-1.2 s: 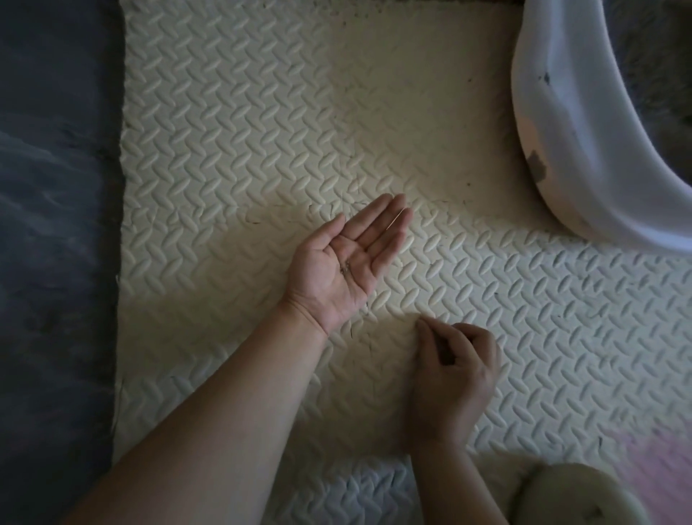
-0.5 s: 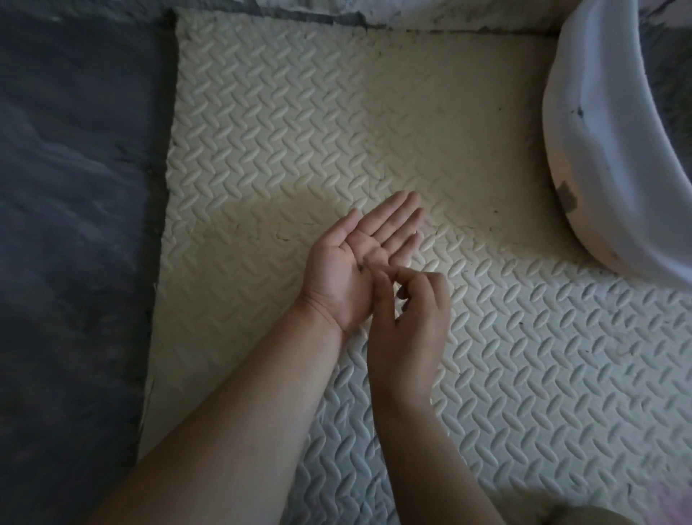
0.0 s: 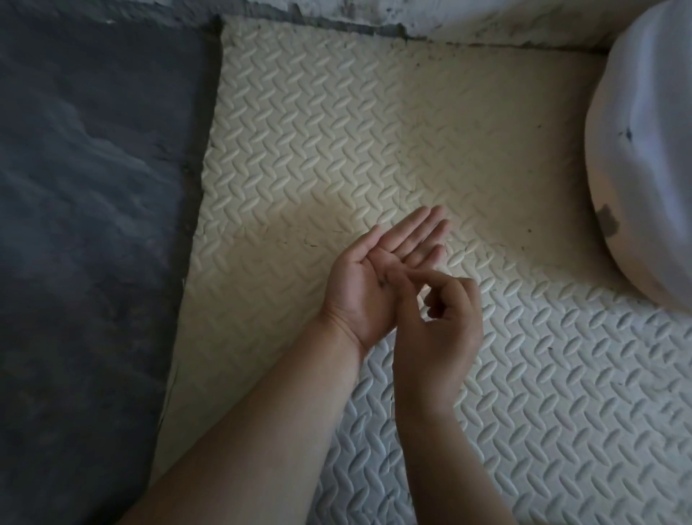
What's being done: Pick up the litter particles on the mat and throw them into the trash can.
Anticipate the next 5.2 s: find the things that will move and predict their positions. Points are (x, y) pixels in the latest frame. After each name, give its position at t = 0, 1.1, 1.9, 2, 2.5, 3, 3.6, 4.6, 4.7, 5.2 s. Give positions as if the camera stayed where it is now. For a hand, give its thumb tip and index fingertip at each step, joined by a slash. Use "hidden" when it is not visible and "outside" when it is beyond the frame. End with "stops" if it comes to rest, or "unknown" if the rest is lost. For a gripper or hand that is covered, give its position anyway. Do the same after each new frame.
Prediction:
small dark litter particles: (382, 283) (100, 211) hidden hidden hidden hidden hidden hidden hidden hidden
left hand: (388, 230)/(435, 219) (136, 49)/(259, 53) unknown
right hand: (399, 274)/(404, 272) (420, 246)/(417, 222) unknown

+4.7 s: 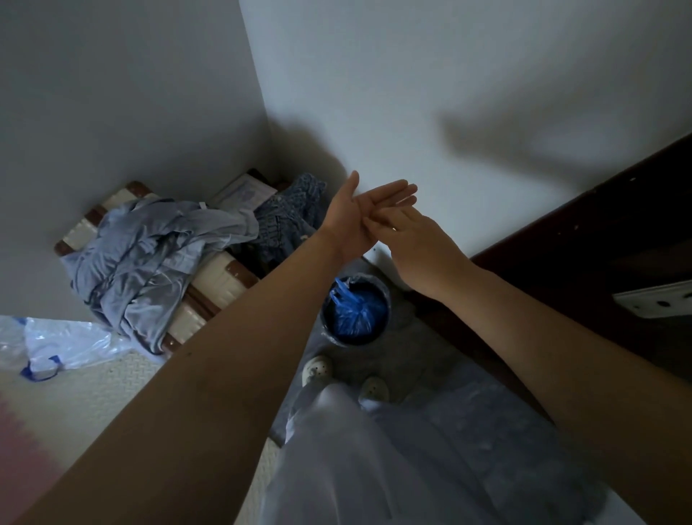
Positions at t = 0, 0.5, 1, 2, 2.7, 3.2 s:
left hand: (362, 174)/(409, 191) (369, 186)/(410, 203) (365, 186)/(403, 203) (360, 191)/(399, 212) (368, 202)/(408, 220) (361, 206)/(404, 221)
right hand: (397, 253)/(369, 221) (394, 260)/(371, 228) (388, 263)/(367, 233) (380, 276)/(364, 239) (377, 276)/(372, 234) (373, 283)/(366, 240)

